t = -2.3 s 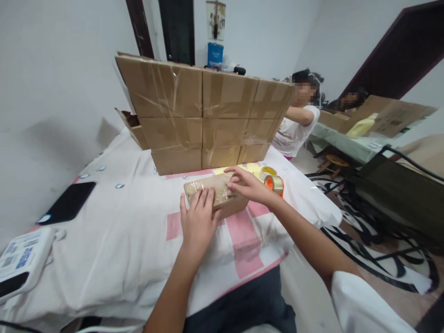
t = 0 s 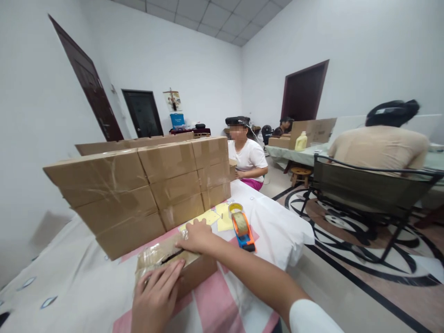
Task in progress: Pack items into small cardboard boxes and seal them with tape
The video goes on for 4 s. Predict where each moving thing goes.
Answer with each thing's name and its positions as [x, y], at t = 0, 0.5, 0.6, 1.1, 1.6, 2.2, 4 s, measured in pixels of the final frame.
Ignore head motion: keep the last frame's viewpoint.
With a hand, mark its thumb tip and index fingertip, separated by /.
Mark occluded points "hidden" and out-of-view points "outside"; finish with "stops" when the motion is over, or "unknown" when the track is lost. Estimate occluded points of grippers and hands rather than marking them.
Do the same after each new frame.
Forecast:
small cardboard box: [176, 266] [177, 264] [178, 262] [179, 261] [183, 265] [182, 263] [203, 190]
left hand: [175, 277]/[184, 263] [180, 273]/[182, 256] [179, 267]/[182, 252] [181, 261]/[182, 250] [177, 259]/[177, 247] [172, 260]/[171, 245] [67, 240]/[60, 229]
right hand: [171, 247]/[187, 232] [183, 239]/[186, 236] [186, 239]/[186, 234] [191, 247]/[187, 234] [187, 247]/[180, 244] [206, 271]/[190, 227] [171, 224]/[175, 215]

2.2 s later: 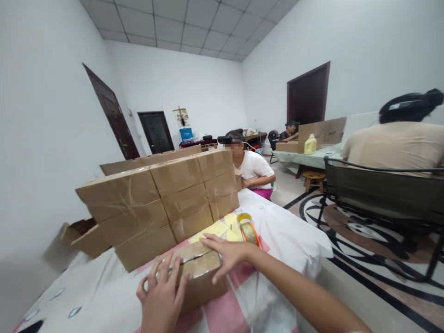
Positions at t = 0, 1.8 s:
small cardboard box: [191, 276] [210, 202]
left hand: [182, 273]/[181, 257] [91, 253]/[86, 243]
right hand: [215, 285]/[198, 239] [181, 236]/[184, 227]

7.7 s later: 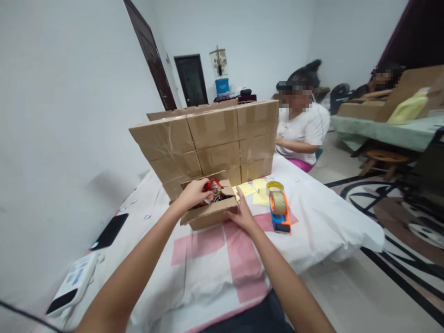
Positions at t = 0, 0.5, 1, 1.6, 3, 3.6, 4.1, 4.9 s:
small cardboard box: [210, 203] [210, 204] [210, 202] [211, 201] [214, 215] [216, 216] [215, 216] [208, 216]
red snack packet: [212, 190] [212, 195] [213, 198] hidden [210, 206] hidden hidden hidden
left hand: [215, 191]/[211, 189] [202, 199]/[200, 197] [199, 202]/[199, 205] [222, 191]/[231, 190] [187, 218]/[182, 200] [203, 222]/[199, 215] [201, 223]/[187, 208] [232, 238]/[234, 237]

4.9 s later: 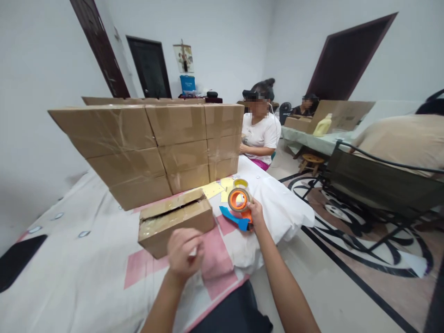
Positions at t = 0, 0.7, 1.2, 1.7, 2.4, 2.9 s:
blue and orange tape dispenser: [238, 209] [240, 208] [237, 199] [242, 199] [251, 212] [254, 210]
left hand: [202, 237]/[204, 235] [230, 197]/[229, 194] [237, 201]/[237, 209] [243, 203]/[242, 214] [251, 225]/[250, 236] [251, 229]/[247, 241]
right hand: [246, 201]/[242, 197] [247, 191]/[240, 190] [239, 180]/[237, 189] [248, 184]/[244, 186] unknown

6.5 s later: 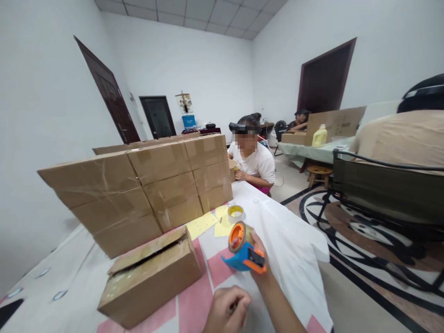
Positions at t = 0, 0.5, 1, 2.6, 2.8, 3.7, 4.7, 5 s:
small cardboard box: [151, 276] [151, 276] [151, 276] [150, 271] [149, 267] [147, 262] [155, 266] [155, 268]
blue and orange tape dispenser: [243, 249] [245, 242] stops
left hand: [246, 298]/[250, 313] [213, 271]/[211, 269] [187, 281]/[189, 279] [151, 281]/[157, 265] [153, 276]/[156, 264] [143, 272]/[151, 261] [145, 274]/[153, 266] [144, 275]/[153, 267]
right hand: [251, 230]/[242, 230] [245, 231]/[247, 228] [183, 270]/[183, 274] [153, 249]/[168, 242] [198, 206]/[203, 207] unknown

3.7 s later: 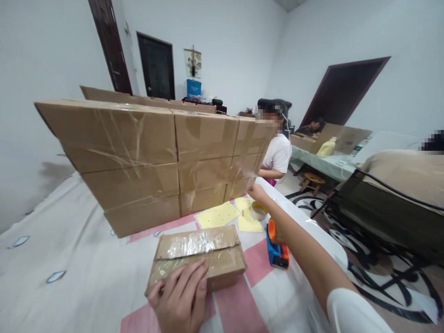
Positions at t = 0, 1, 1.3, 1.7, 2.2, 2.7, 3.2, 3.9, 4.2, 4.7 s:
small cardboard box: [198, 261] [206, 266] [206, 268] [205, 270] [205, 265] [205, 265] [203, 266] stops

